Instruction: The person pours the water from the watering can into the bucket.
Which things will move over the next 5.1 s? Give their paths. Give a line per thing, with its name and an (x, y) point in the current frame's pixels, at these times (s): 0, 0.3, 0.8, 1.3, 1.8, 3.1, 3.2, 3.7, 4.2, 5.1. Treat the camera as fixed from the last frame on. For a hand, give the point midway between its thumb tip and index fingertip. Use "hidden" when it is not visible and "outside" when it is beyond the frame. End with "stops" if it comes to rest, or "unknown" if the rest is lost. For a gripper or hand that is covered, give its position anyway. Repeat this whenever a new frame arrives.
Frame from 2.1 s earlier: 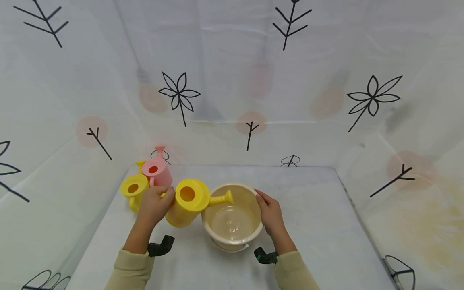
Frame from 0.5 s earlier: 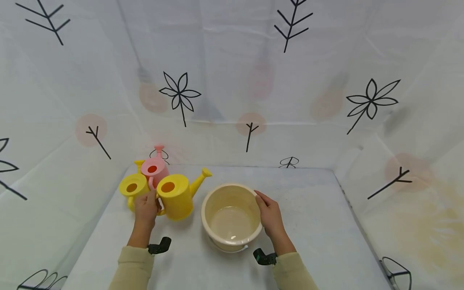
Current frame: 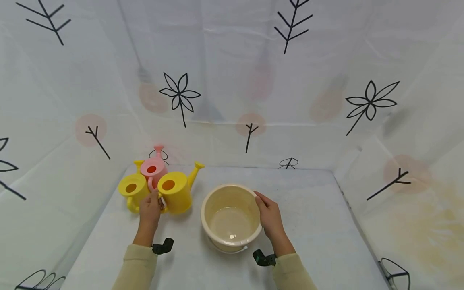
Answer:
left hand: (164, 196) (166, 195) (170, 193) (176, 192) (179, 192) (159, 187) (158, 185) (156, 183) (156, 183) (160, 182)

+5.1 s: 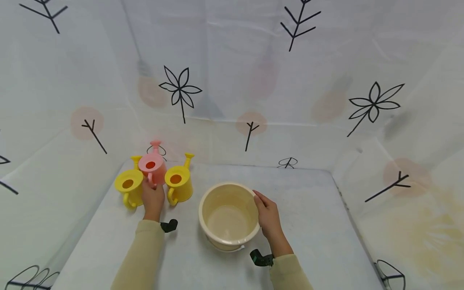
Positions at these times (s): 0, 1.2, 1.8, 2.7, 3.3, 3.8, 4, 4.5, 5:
pink watering can: (153, 169) (154, 168) (154, 168) (154, 162) (153, 156) (151, 154) (151, 154) (156, 156) (160, 162)
left hand: (158, 178) (163, 176) (164, 176) (160, 166) (156, 161) (151, 160) (150, 159) (150, 163) (149, 166)

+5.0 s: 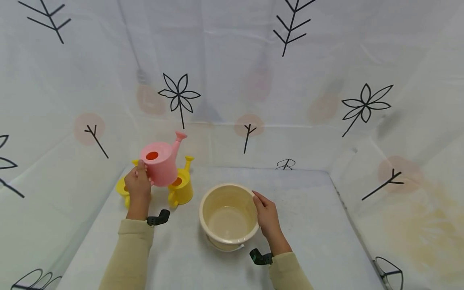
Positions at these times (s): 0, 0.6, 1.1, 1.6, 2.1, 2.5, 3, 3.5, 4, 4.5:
pink watering can: (160, 164) (163, 169) (169, 176) (173, 185) (177, 189) (179, 192) (183, 195) (187, 197) stops
left hand: (150, 168) (148, 171) (151, 170) (156, 177) (161, 180) (164, 181) (171, 183) (176, 183) (181, 183) (185, 186)

